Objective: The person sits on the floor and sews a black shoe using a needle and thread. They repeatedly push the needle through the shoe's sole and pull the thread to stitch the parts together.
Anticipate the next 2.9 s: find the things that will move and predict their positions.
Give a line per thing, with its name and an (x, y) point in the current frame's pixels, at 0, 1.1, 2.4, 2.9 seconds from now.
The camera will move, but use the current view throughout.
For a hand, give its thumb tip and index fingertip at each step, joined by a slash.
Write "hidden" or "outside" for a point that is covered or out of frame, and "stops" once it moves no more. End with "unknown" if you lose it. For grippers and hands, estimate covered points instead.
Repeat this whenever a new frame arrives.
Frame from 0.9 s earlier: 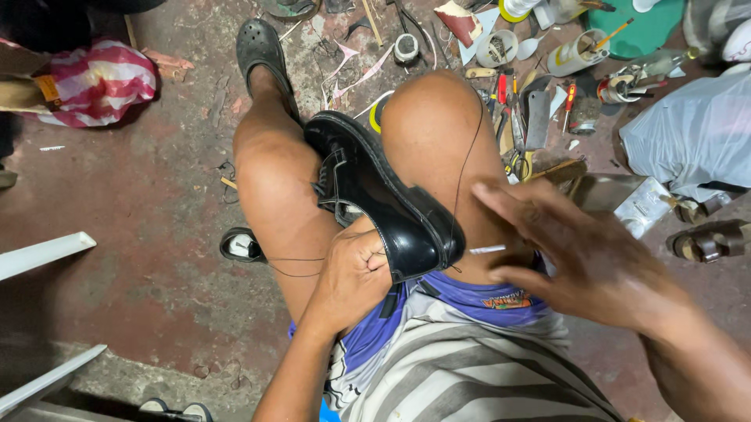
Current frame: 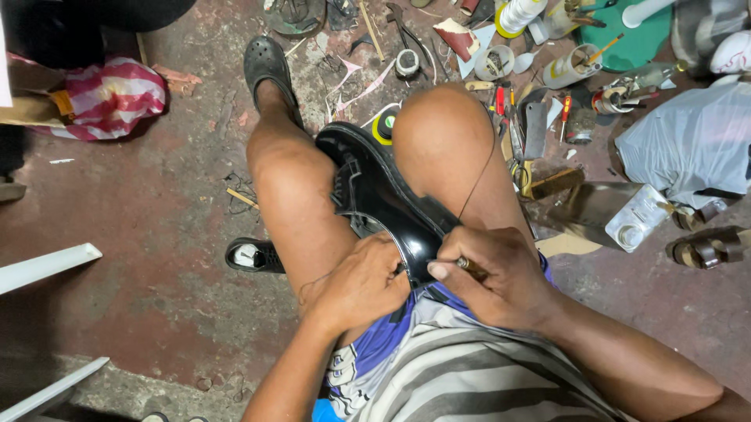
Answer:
black leather lace-up shoe: (381, 202) (390, 181) (360, 155) (357, 152)
stitching awl needle: (467, 267) (552, 194) hidden hidden
black sewing thread: (478, 182) (501, 187) (483, 162) (483, 159)
left hand: (411, 273)/(412, 263) (409, 222)/(396, 223) (436, 205)/(412, 210) (433, 202)/(414, 208)
right hand: (435, 269)/(450, 270) (574, 176)/(547, 185) (513, 256)/(475, 200) (496, 235)/(467, 193)

